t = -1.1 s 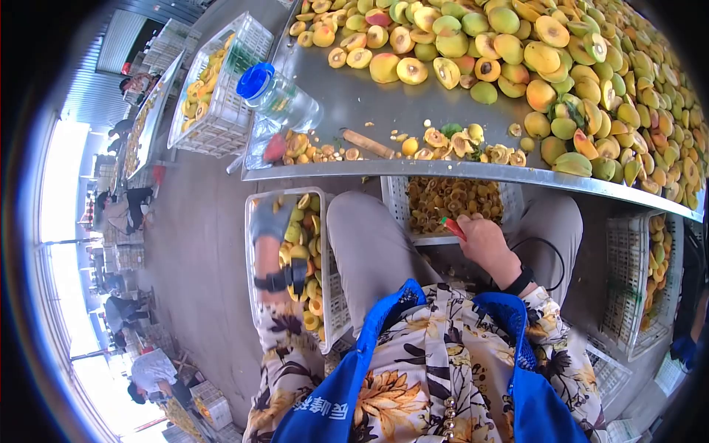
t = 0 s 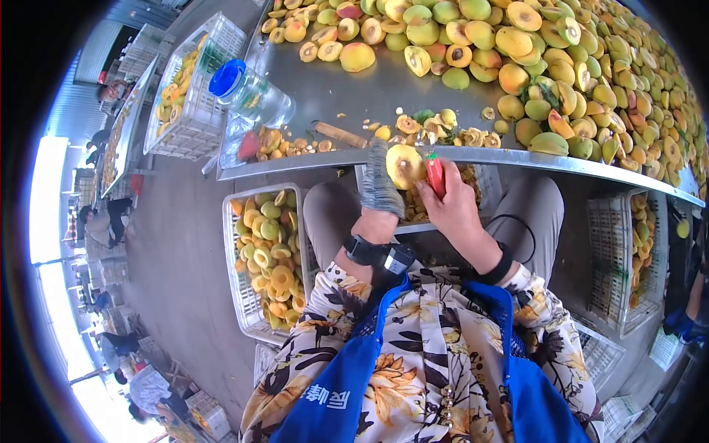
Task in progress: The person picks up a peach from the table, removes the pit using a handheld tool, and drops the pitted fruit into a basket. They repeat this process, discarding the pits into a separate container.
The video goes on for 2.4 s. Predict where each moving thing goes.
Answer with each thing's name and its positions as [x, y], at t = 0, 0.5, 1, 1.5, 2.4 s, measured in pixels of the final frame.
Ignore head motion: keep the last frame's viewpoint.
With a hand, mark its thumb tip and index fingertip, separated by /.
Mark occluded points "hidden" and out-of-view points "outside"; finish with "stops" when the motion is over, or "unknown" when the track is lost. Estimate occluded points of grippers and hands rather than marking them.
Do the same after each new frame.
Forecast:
red-handled pitting tool: [435, 174] [428, 210] [418, 226] [416, 221] [480, 159]
yellow peach half: [404, 166] [421, 176] [411, 194] [326, 195] hidden
yellow-green peach half: [418, 60] [418, 60] [418, 60] [418, 60] [429, 93]
left hand: [382, 147]/[393, 143] [401, 165]/[407, 156] [397, 172]/[407, 166] [309, 181]/[317, 177] [423, 71]/[426, 86]
right hand: [420, 184]/[436, 164] [420, 224]/[432, 216] [412, 250]/[414, 243] [422, 240]/[419, 235] [461, 175]/[480, 153]

